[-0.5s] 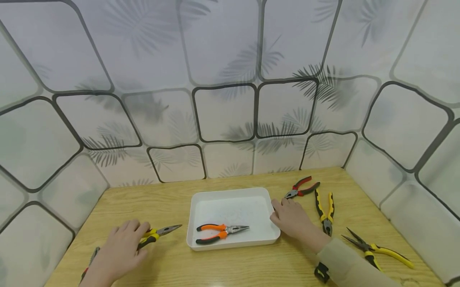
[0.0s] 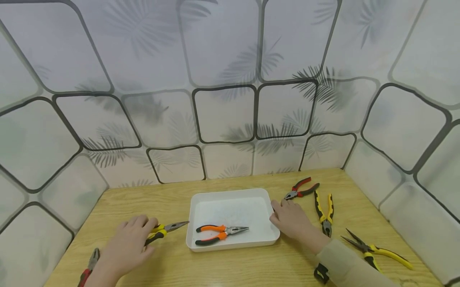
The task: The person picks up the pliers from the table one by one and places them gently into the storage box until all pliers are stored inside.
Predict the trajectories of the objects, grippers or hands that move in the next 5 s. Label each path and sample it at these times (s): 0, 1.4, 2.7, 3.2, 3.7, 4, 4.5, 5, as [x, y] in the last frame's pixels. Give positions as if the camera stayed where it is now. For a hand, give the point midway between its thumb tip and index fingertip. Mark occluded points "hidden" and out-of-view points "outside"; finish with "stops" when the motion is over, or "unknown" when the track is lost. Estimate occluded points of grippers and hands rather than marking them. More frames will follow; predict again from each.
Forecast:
yellow and black needle-nose pliers: [161, 230] [186, 223] [203, 221] [210, 220] [213, 220] [215, 219] [219, 218] [221, 218]
left hand: [157, 236] [180, 228] [195, 225] [209, 226] [213, 225] [215, 224] stops

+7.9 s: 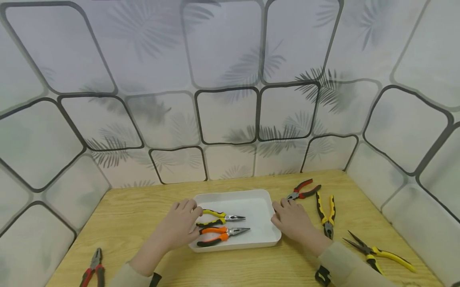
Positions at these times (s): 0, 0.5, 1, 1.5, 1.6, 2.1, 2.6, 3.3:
left hand: [199, 222] [187, 225] [180, 227] [169, 233] [167, 234] [158, 237] [151, 240] [142, 243]

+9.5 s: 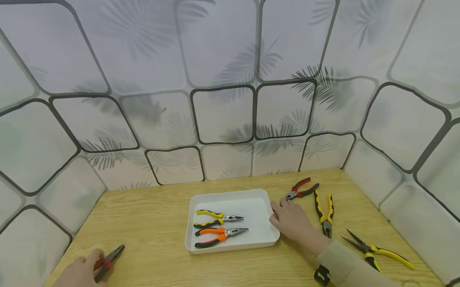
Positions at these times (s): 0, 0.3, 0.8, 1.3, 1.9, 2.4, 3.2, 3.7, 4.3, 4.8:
red and black combination pliers: [105, 262] [111, 258] [118, 253] [127, 246] [134, 242] [139, 241] [152, 235] [157, 232] [164, 230] [173, 228]
left hand: [107, 273] [113, 266] [118, 261] [128, 254] [135, 249] [139, 248] [150, 243] [155, 239] [161, 237] [170, 234]

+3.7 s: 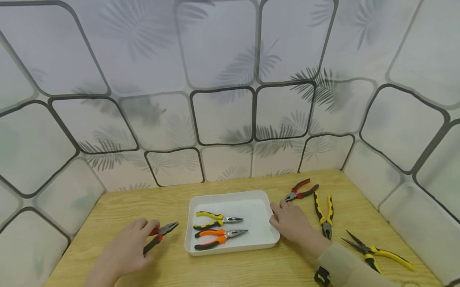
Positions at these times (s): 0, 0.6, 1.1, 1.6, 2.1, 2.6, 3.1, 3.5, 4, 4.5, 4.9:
red and black combination pliers: [157, 234] [163, 232] [172, 229] [179, 230] [185, 230] [191, 229] [197, 228] [201, 227] [206, 224] [212, 221] [214, 219]
left hand: [154, 240] [161, 239] [170, 236] [176, 236] [181, 234] [188, 233] [194, 230] [197, 230] [209, 228] [213, 227] [215, 226]

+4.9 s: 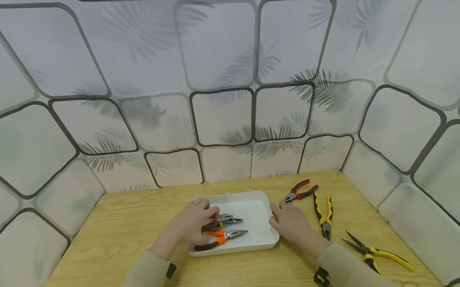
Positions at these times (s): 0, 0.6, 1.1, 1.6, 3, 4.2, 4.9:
red and black combination pliers: [214, 219] [220, 214] [222, 212] [224, 213] [222, 210] stops
left hand: [215, 226] [217, 218] [221, 216] [223, 216] [219, 210] [212, 210] [204, 210]

